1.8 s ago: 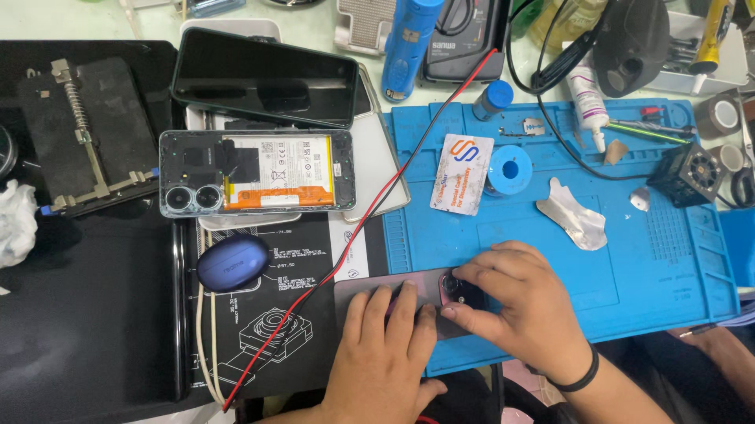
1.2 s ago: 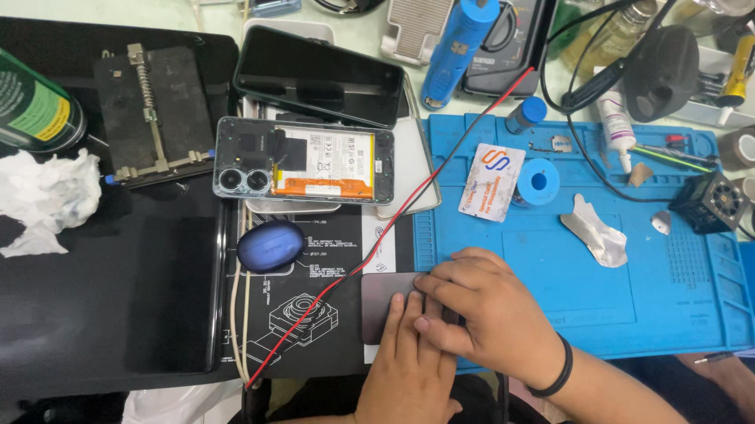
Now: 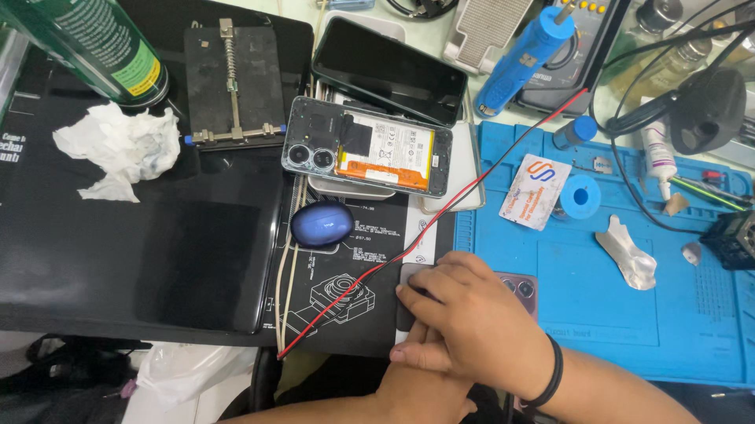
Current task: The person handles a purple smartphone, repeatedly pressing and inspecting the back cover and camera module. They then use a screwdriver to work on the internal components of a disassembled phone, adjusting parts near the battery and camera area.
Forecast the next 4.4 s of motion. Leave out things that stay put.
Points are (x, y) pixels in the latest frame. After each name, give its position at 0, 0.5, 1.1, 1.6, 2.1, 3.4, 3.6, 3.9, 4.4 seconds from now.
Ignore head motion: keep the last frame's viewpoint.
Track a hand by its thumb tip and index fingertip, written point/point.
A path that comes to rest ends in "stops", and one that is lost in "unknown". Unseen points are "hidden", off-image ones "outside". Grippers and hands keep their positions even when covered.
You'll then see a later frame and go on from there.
purple smartphone: (467, 303) (481, 315) (485, 315) (485, 310) (496, 316) (505, 317) stops
left hand: (467, 411)/(479, 335) (445, 318)/(447, 298) (423, 303)/(431, 277) (427, 300)/(432, 275) (433, 308)/(442, 281) (446, 312)/(448, 281) (446, 314)/(448, 284) (446, 313)/(449, 283) (482, 328)/(462, 281)
right hand: (398, 360)/(405, 297) (486, 379)/(477, 342) (430, 391)/(423, 348) (496, 391)/(490, 345) (478, 406)/(463, 342) outside/(465, 331) outside/(415, 419) outside (532, 416)/(530, 353)

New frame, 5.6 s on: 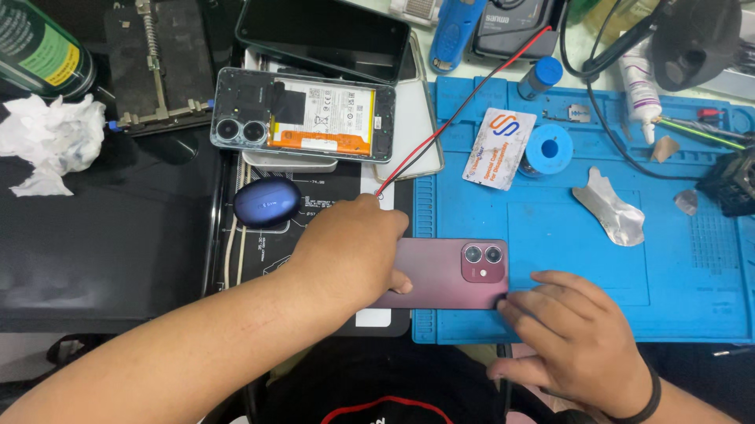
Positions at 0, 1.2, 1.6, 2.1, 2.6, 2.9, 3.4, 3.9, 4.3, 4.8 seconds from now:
purple smartphone: (432, 273) (422, 257) (420, 254) (421, 254) (416, 252) (417, 254) (418, 256) (420, 257) (423, 257) (426, 255)
left hand: (404, 294)/(386, 246) (447, 357)/(457, 274) (449, 348)/(457, 272) (452, 346)/(459, 271) (448, 340)/(455, 267) (446, 346)/(455, 272) (447, 347)/(453, 270) (453, 355)/(455, 274) (455, 357)/(458, 275) (458, 352)/(459, 270)
right hand: (482, 370)/(498, 298) (473, 333)/(499, 281) (472, 307)/(502, 258) (469, 279)/(503, 222) (455, 331)/(500, 262) (449, 304)/(500, 236) (492, 310)/(517, 265) (473, 273)/(484, 222) (475, 262)/(489, 223) (481, 262)/(509, 226)

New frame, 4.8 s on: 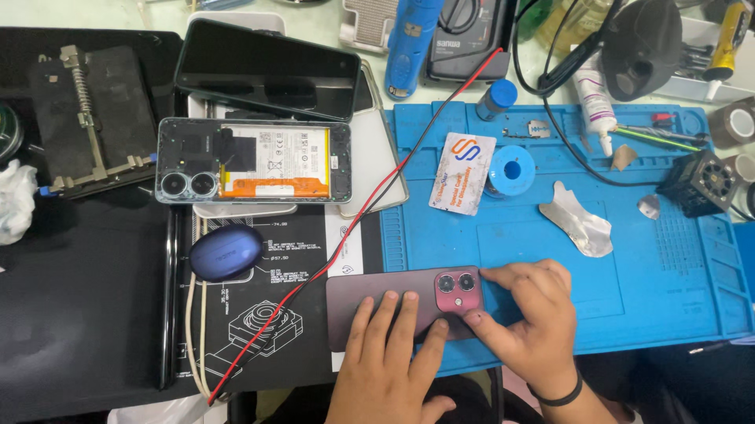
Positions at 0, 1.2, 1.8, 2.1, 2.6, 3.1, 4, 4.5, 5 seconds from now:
right hand: (464, 314)/(488, 274) (462, 341)/(484, 295) (457, 331)/(486, 283) (461, 350)/(489, 298) (447, 348)/(482, 280) (439, 339)/(482, 270) (437, 333)/(484, 265) stops

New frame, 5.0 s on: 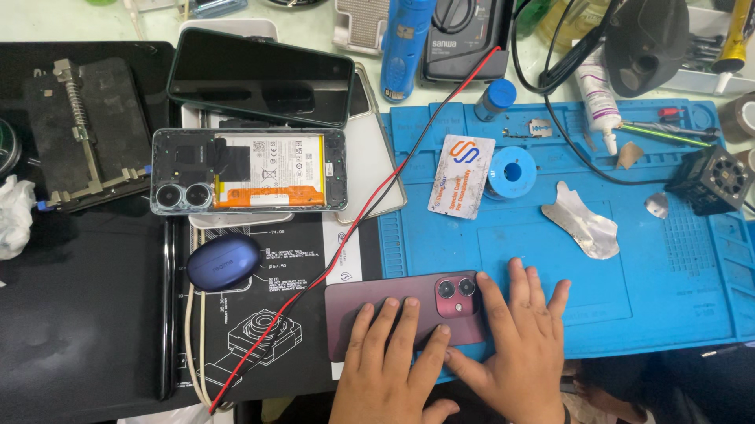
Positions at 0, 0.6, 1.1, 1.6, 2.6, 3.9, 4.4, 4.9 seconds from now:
purple smartphone: (406, 314) (405, 315) (406, 316) (414, 315) (413, 313) (410, 313) (387, 326) (379, 334)
left hand: (455, 407)/(443, 330) (454, 407)/(442, 330) (456, 411)/(443, 332) (405, 388)/(387, 322) (404, 366)/(367, 290) (401, 366)/(357, 287) (250, 385)/(276, 281) (291, 399)/(281, 285)

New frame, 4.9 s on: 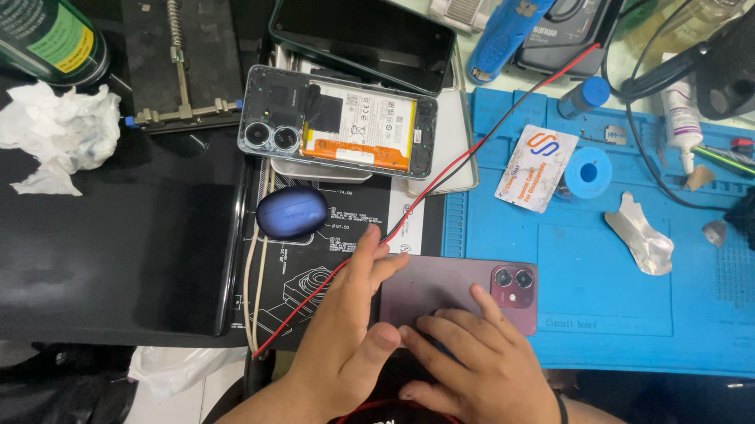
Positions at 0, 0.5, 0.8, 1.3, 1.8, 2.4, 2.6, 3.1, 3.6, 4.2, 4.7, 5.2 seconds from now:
purple smartphone: (458, 294) (458, 292) (461, 296) (464, 298) (455, 288) (460, 285) (461, 281) (455, 288) (463, 296) (463, 297) (467, 304) (585, 279)
left hand: (391, 334)/(367, 232) (406, 299)/(370, 230) (405, 296)/(379, 228) (406, 298)/(389, 230) (398, 290)/(379, 227) (395, 287)/(380, 231) (405, 293)/(413, 258) (492, 396)/(499, 321) (507, 396)/(500, 330) (493, 405)/(501, 332) (452, 319)/(440, 269) (512, 328)/(522, 311)
right hand: (405, 392)/(409, 335) (503, 394)/(512, 332) (469, 398)/(472, 334) (425, 391)/(420, 334) (474, 385)/(479, 328) (452, 374)/(462, 320) (516, 358)/(539, 305) (515, 325)/(544, 267) (468, 336)/(461, 262) (441, 361)/(412, 311) (498, 343)/(486, 261) (640, 328)/(614, 248)

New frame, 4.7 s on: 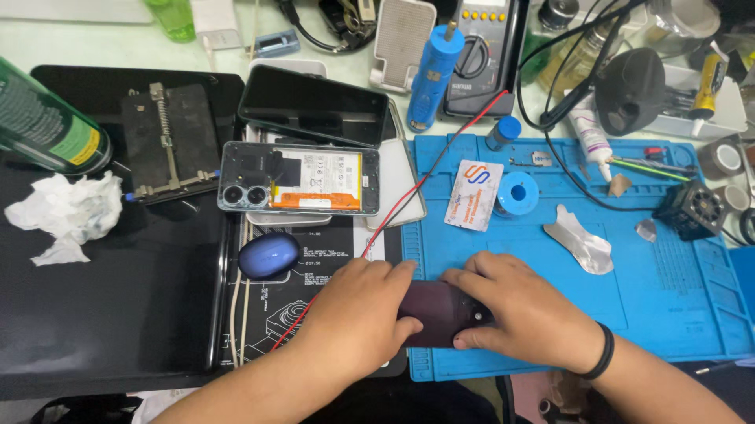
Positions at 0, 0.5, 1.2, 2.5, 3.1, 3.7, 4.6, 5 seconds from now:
purple smartphone: (427, 314) (520, 278) (442, 273) (411, 260) (398, 257) (426, 243) (423, 236) (397, 252)
left hand: (413, 328)/(400, 286) (459, 326)/(461, 309) (438, 300)/(433, 264) (407, 276)/(402, 248) (415, 263)/(403, 232) (444, 243)/(431, 213) (434, 246)/(427, 209) (399, 264)/(398, 228)
right hand: (461, 348)/(441, 275) (576, 316)/(552, 251) (469, 292)/(462, 256) (436, 290)/(436, 254) (719, 63)/(700, 40) (707, 50)/(701, 47) (127, 21)/outside (384, 197)/(379, 148)

